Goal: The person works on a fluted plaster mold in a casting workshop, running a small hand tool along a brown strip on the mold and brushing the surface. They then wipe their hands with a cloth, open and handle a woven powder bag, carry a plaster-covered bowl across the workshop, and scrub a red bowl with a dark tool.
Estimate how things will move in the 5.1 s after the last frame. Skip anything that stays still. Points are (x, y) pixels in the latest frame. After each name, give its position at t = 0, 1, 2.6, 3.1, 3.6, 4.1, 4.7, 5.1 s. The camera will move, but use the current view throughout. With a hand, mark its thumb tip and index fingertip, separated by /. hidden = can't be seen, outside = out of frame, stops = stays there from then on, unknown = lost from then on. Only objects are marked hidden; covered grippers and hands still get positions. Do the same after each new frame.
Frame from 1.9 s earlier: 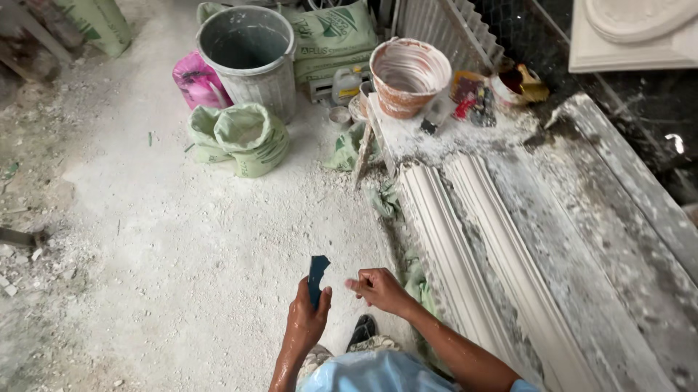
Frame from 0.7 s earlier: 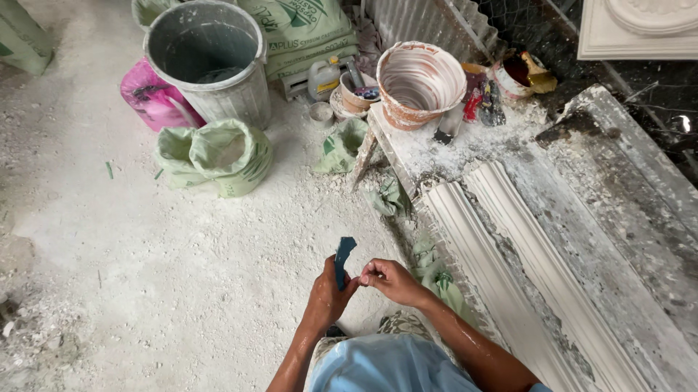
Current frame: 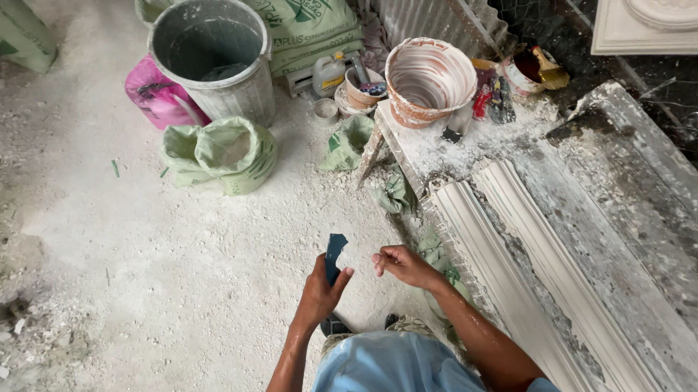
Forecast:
blue plastic profile scraper: (334, 255) (370, 267) (504, 140) stops
white cloth: hidden hidden outside (353, 255) (326, 220) (324, 212) (346, 193) (331, 179)
left hand: (351, 269)/(334, 259) (334, 290)/(328, 278) (416, 253)/(425, 239) (357, 218)/(373, 193) (304, 220)/(297, 167) (276, 217)/(279, 171) (282, 257)/(282, 256) (337, 253)/(348, 274)
right hand: (374, 259)/(378, 271) (394, 256)/(392, 252) outside (408, 302)/(409, 271) (402, 220)/(404, 230) (396, 195)/(373, 194) (405, 155)/(378, 150) (365, 73)/(339, 70)

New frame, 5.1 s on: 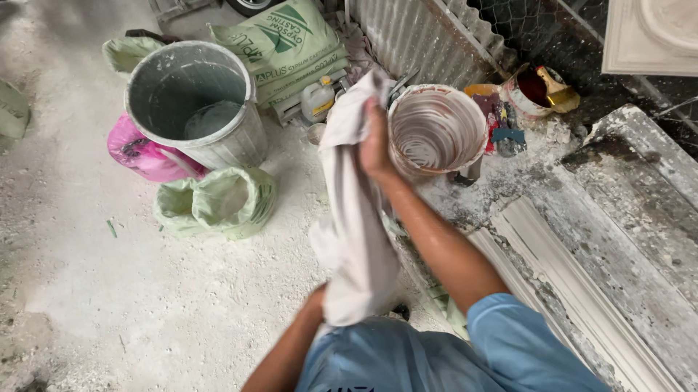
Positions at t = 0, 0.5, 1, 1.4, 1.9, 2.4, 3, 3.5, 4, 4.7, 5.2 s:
white cloth: (354, 207) (344, 232) (380, 268) (381, 270) (384, 255) (416, 324) (449, 320) (451, 292) (460, 340) (427, 349) (449, 323)
left hand: (370, 277)/(383, 294) (349, 205)/(369, 205) (365, 215)/(386, 214) (366, 220)/(390, 224) (388, 254)/(403, 276) (448, 343)/(438, 348) (466, 331)/(467, 349) (502, 303)/(524, 332) (496, 358)/(502, 346) (499, 261)/(557, 287) (495, 284)/(512, 253)
right hand: (374, 102)/(347, 101) (389, 172)/(356, 170) (387, 217)/(365, 222) (377, 240)/(374, 233) (417, 284)/(412, 281) (402, 318)/(398, 307) (440, 390)/(436, 374) (420, 331)/(437, 303) (471, 337)/(485, 325) (456, 322)/(438, 298) (504, 299)/(482, 278)

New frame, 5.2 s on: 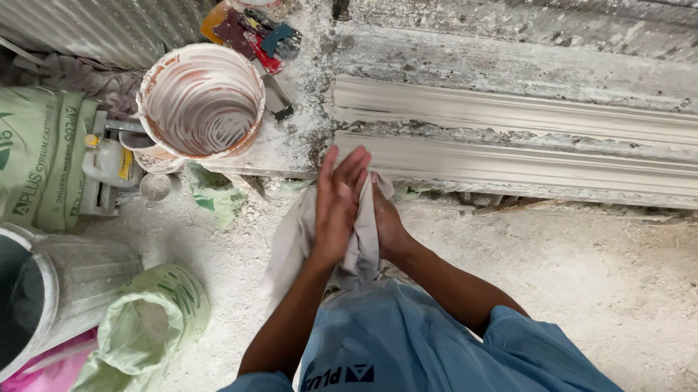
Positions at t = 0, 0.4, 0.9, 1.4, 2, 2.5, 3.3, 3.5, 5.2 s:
white cloth: (354, 240) (358, 190) (344, 226) (348, 223) (347, 205) (345, 220) (351, 230) (347, 226) hidden
left hand: (343, 186)/(335, 146) (346, 250)/(345, 215) (327, 242)/(330, 212) (324, 237)/(336, 200) (331, 224)/(325, 219) (334, 237)/(324, 232) (342, 243)/(333, 233) (329, 251)/(317, 214) unknown
right hand: (375, 176)/(348, 176) (381, 160)/(362, 174) (335, 230)/(330, 222) (331, 230)/(332, 217) (343, 224)/(336, 209) (347, 238)/(339, 226) (358, 239)/(349, 234) (367, 235)/(361, 225) (458, 148)/(455, 131)

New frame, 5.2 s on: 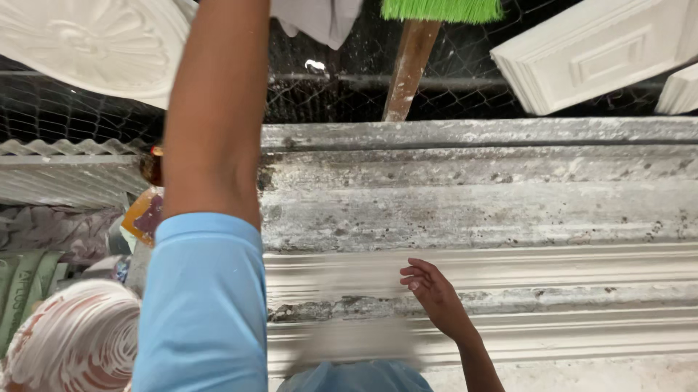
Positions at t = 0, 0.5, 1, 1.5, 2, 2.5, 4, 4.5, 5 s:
long brown cornice mold: (480, 171) (480, 171) (480, 171) (454, 172) (476, 199) (444, 215) (446, 219) (458, 218) (440, 212)
right hand: (411, 282)/(408, 260) (395, 293)/(388, 276) (411, 295)/(404, 283) (432, 240)/(424, 236) (497, 211)/(492, 211) (492, 219)/(482, 230) (474, 237)/(471, 245) (471, 235)/(466, 240) (426, 224)/(423, 231)

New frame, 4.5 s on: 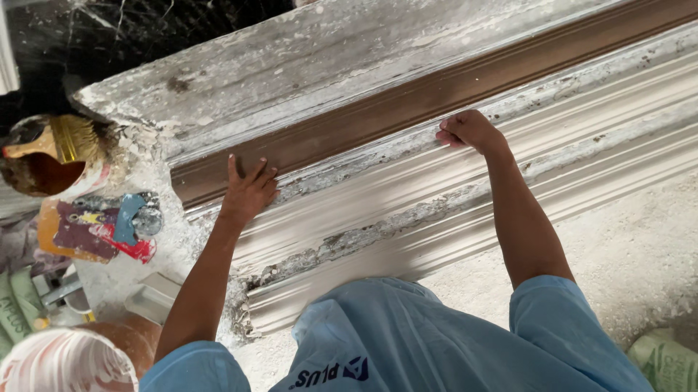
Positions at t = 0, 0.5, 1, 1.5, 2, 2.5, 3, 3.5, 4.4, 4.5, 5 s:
long brown cornice mold: (420, 101) (398, 103) (393, 100) (377, 110) stops
wooden-handled paintbrush: (52, 142) (52, 142) (52, 142) (64, 130) (75, 118) (73, 119) (55, 124) (22, 143) outside outside (54, 150)
left hand: (276, 186)/(276, 179) (182, 168)/(168, 168) (198, 162)/(182, 173) (153, 138)/(144, 143) (89, 102)/(80, 106) (94, 90)/(99, 94) (103, 112)/(92, 111) (73, 123)/(65, 114) (38, 123)/(28, 113) (25, 123)/(14, 114) (61, 131)/(69, 120)
right hand: (438, 119)/(434, 125) (384, 124)/(383, 132) (356, 189)/(358, 195) (327, 238)/(331, 241) (265, 276)/(275, 271) (271, 270)/(273, 266) (270, 260)/(272, 257) (271, 254)/(274, 252) (252, 241)/(250, 240) (253, 238)/(251, 236) (275, 241)/(284, 246)

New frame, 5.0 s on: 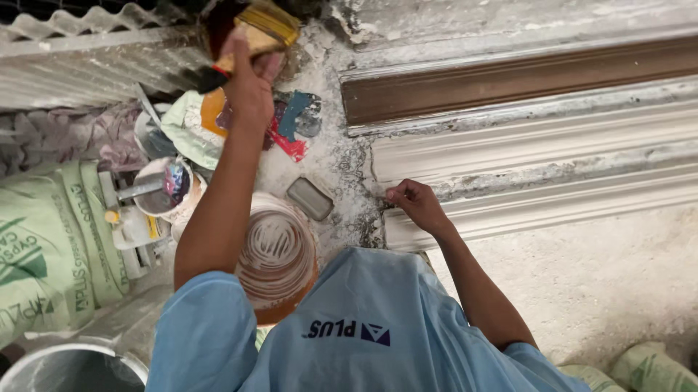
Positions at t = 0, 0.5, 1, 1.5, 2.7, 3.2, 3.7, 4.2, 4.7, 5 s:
wooden-handled paintbrush: (253, 40) (415, 74) (534, 65) (595, 60) outside outside outside outside outside outside
left hand: (236, 27)/(236, 18) (425, 83)/(439, 74) (537, 69)/(552, 62) (586, 65)/(575, 64) outside outside outside outside outside outside
right hand: (387, 189)/(390, 196) (435, 194)/(425, 191) (486, 200)/(476, 193) (623, 215)/(611, 207) outside outside outside outside outside outside

